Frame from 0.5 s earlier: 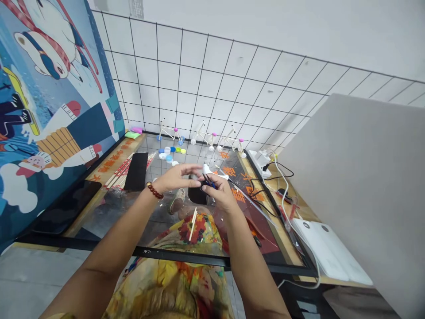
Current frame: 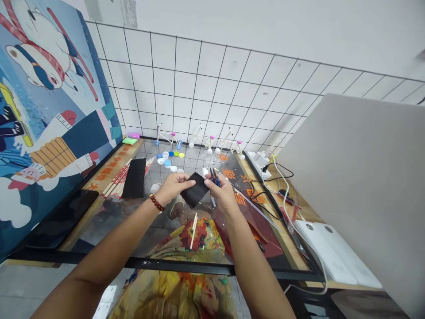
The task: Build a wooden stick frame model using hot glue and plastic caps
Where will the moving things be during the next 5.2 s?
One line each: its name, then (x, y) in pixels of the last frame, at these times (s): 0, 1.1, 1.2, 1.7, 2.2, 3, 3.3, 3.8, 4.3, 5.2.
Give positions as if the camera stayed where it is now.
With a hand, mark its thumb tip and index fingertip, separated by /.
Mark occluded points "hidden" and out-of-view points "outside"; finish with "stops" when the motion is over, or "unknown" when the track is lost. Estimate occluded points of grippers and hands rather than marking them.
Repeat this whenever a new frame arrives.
black sheet piece: (195, 190) (188, 195) (189, 196) (189, 197) stops
left hand: (197, 182)/(195, 184) (192, 180)/(192, 183) (193, 180)/(193, 183) (194, 180)/(194, 183) (195, 181)/(195, 184) (196, 184)/(196, 187) (197, 184)/(197, 187) (196, 184)/(197, 187) (189, 178)/(189, 182) (192, 180)/(193, 183)

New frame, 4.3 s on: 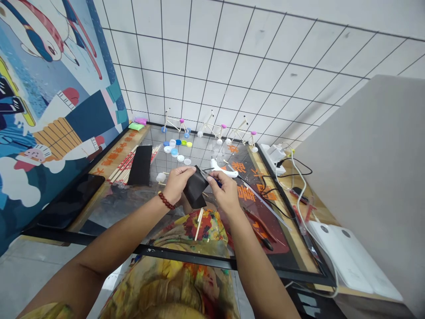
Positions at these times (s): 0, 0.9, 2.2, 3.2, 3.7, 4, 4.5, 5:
black sheet piece: (196, 188) (198, 190) (201, 193) (200, 193) (199, 195) (198, 193) (196, 189) (152, 159)
thin black strip: (201, 172) (203, 172) (211, 174) (208, 172) (205, 169) (218, 166) hidden hidden
left hand: (198, 168)/(197, 173) (200, 171)/(201, 174) (204, 175)/(207, 177) (203, 175)/(205, 175) (204, 177)/(205, 179) (202, 172)/(203, 174) (198, 167)/(199, 163) (155, 149)/(151, 139)
right hand: (209, 178)/(207, 178) (207, 177)/(206, 179) (208, 177)/(208, 175) (210, 174)/(206, 178) (206, 177)/(207, 173) (212, 174)/(215, 173) (206, 176)/(212, 182) (205, 182)/(204, 181)

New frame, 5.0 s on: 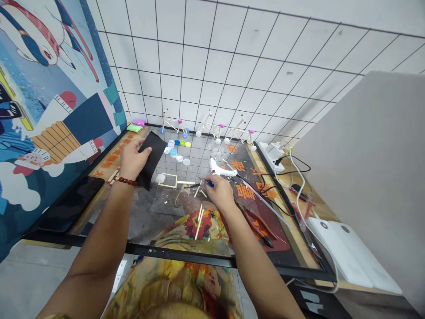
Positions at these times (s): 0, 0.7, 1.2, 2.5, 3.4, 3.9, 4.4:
black sheet piece: (150, 159) (147, 180) stops
small blue-handled snips: (209, 183) (201, 185) (207, 180) (208, 181) (213, 176) (214, 173) hidden
left hand: (153, 149)/(149, 140) (180, 165)/(183, 162) (169, 154)/(166, 150) (155, 147)/(154, 144) (203, 181)/(201, 185) (205, 184)/(203, 183) (194, 176)/(196, 180)

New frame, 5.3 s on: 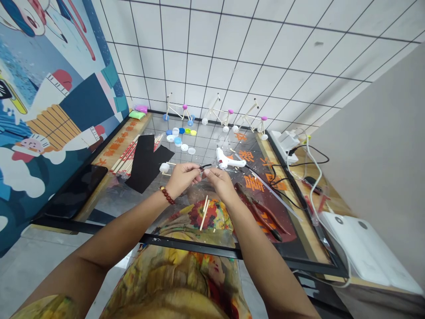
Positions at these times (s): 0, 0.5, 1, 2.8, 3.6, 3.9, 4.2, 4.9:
small blue-handled snips: hidden hidden hidden hidden (220, 181) (218, 184) (216, 175) (222, 170)
left hand: (201, 171)/(202, 176) (203, 169)/(203, 172) (201, 170)/(203, 169) (204, 171)/(202, 176) (203, 162)/(204, 169) (204, 162)/(205, 171) (203, 160)/(203, 169) (204, 165)/(203, 169)

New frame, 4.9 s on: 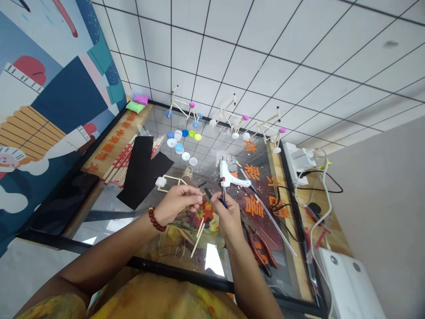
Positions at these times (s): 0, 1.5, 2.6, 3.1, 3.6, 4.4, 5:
small blue-handled snips: (223, 198) (222, 202) (215, 201) (206, 198) (208, 201) stops
thin black strip: (209, 193) (204, 204) (201, 197) (197, 190) stops
left hand: (204, 195)/(202, 195) (207, 199)/(206, 211) (203, 194)/(202, 195) (197, 186)/(195, 188) (200, 191)/(196, 190) (200, 191)/(198, 194) (202, 192)/(198, 193)
right hand: (212, 198)/(212, 203) (209, 201)/(209, 204) (203, 202)/(206, 208) (205, 199)/(199, 197) (204, 201)/(201, 196) (205, 202)/(202, 197) (205, 203)/(201, 201)

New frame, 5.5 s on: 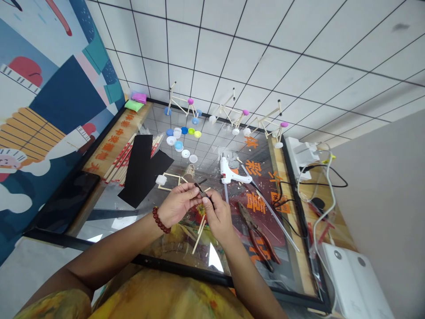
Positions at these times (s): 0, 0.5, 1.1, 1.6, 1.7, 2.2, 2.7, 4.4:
small blue-handled snips: (209, 198) (209, 199) (208, 198) (208, 198) (208, 198) (208, 197) (209, 199) (216, 193)
right hand: (205, 200)/(200, 199) (205, 199)/(201, 199) (205, 199)/(200, 197) (205, 199)/(199, 197) (205, 199)/(199, 197) (205, 198)/(199, 199) (205, 199)/(200, 198) (213, 194)/(208, 196)

